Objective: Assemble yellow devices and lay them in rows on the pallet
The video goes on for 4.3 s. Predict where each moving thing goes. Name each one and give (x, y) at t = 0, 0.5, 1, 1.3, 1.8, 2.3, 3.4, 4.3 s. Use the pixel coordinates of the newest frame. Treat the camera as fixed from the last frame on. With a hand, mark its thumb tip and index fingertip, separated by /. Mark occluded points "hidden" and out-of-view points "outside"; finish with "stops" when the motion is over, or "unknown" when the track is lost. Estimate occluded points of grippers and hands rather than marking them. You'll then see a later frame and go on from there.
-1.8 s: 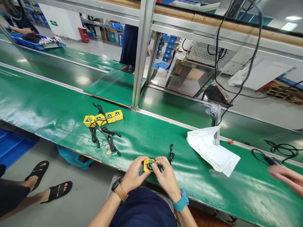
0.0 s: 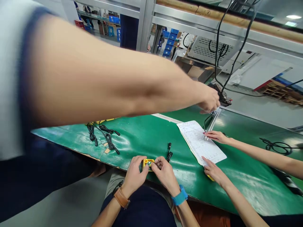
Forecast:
yellow device with black cord: (149, 165) (147, 172) (147, 173) (147, 173) (148, 163) (147, 162) hidden (134, 139)
yellow device with black cord: (116, 113) (116, 113) (116, 113) (116, 113) hidden hidden hidden (122, 134)
yellow device with black cord: (108, 115) (108, 115) (108, 115) (108, 115) hidden hidden (117, 110) (119, 122)
yellow device with black cord: (98, 117) (98, 117) (98, 117) (98, 117) (98, 117) hidden (110, 113) hidden
yellow device with black cord: (87, 118) (87, 118) (87, 118) (87, 118) (87, 118) hidden (100, 118) (108, 125)
left hand: (146, 165)/(146, 158) (143, 172)/(145, 164) (145, 176)/(145, 161) (144, 176)/(146, 161) (146, 163)/(147, 157) (144, 162)/(145, 157) (101, 118)/(98, 116) (109, 126)/(105, 123)
right hand: (152, 162)/(154, 165) (150, 172)/(147, 165) (150, 178)/(145, 164) (150, 176)/(146, 161) (152, 164)/(149, 157) (147, 168)/(146, 163) (116, 120)/(114, 106) (122, 140)/(121, 130)

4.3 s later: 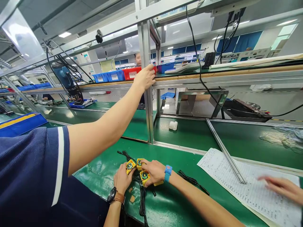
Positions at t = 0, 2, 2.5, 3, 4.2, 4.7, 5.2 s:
yellow device with black cord: (158, 182) (197, 199) hidden hidden hidden hidden hidden
yellow device with black cord: (145, 177) (179, 182) outside hidden hidden hidden hidden
yellow device with black cord: (140, 163) (183, 163) outside hidden hidden hidden hidden
yellow device with black cord: (130, 166) hidden (225, 169) hidden hidden hidden hidden
right hand: (146, 184)/(143, 171) (178, 187)/(178, 172) outside/(289, 213) unknown

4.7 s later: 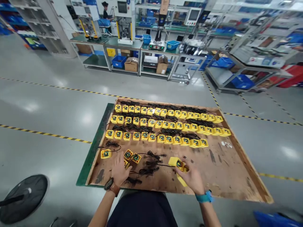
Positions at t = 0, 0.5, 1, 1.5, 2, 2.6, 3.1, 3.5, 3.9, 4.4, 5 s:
yellow device with black cord: (182, 179) (225, 168) (221, 157) (217, 149) (210, 144) (214, 146) (214, 146) (214, 146) (211, 147) hidden hidden
yellow device with black cord: (177, 163) (220, 159) (206, 154) (212, 162) (205, 152) (208, 151) (210, 150) (208, 148) stops
left hand: (128, 163)/(122, 153) (196, 172)/(194, 161) (214, 158)/(214, 149) (216, 152)/(214, 147) (207, 148)/(208, 141) (210, 161)/(201, 161) (209, 153)/(205, 152) (197, 132)/(195, 131) (209, 150)/(208, 142) unknown
right hand: (176, 167)/(179, 161) (225, 157)/(231, 162) (215, 157)/(220, 154) (224, 163)/(220, 157) (213, 153)/(215, 146) (212, 154)/(209, 142) (225, 154)/(219, 150) (231, 161)/(223, 157) (218, 141)/(209, 137) unknown

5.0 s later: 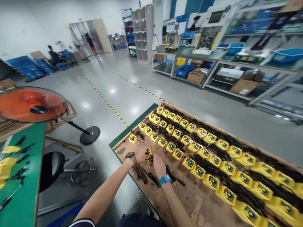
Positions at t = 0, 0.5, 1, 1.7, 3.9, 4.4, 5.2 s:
yellow device with black cord: (151, 160) (167, 177) outside outside outside stops
yellow device with black cord: (148, 152) (169, 162) hidden hidden (167, 179) stops
left hand: (145, 156)/(147, 151) (164, 162)/(172, 161) (224, 216)/(244, 201) outside (164, 151)/(163, 139) (185, 170)/(186, 155) outside/(269, 218)
right hand: (151, 163)/(152, 157) (163, 179)/(172, 171) outside/(264, 225) outside unknown

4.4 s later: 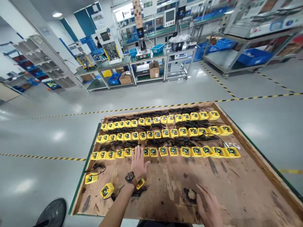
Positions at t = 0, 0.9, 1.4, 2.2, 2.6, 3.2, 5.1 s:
yellow device with black cord: (140, 183) (140, 183) (140, 183) (140, 183) (140, 181) (160, 192) hidden
left hand: (149, 160)/(142, 148) (194, 160)/(192, 145) (217, 163)/(211, 148) (132, 194)/(127, 185) (125, 188)/(129, 186) (141, 178)/(134, 167) (120, 200)/(118, 186)
right hand: (195, 194)/(194, 185) (236, 194)/(229, 185) (243, 184)/(239, 174) (152, 184)/(145, 173) (138, 184)/(137, 175) (157, 198)/(156, 183) (187, 153)/(184, 150)

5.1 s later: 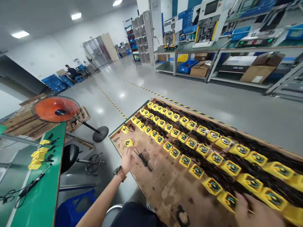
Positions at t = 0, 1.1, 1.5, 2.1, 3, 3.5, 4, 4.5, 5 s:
yellow device with black cord: (128, 143) (144, 145) (143, 145) (145, 141) hidden hidden hidden hidden hidden
left hand: (131, 156)/(135, 148) (134, 144)/(138, 135) (130, 134)/(132, 130) (130, 139)/(129, 131) unknown
right hand: (216, 189)/(214, 184) (141, 131)/(144, 131) (135, 143)/(137, 138) (135, 140)/(137, 132) unknown

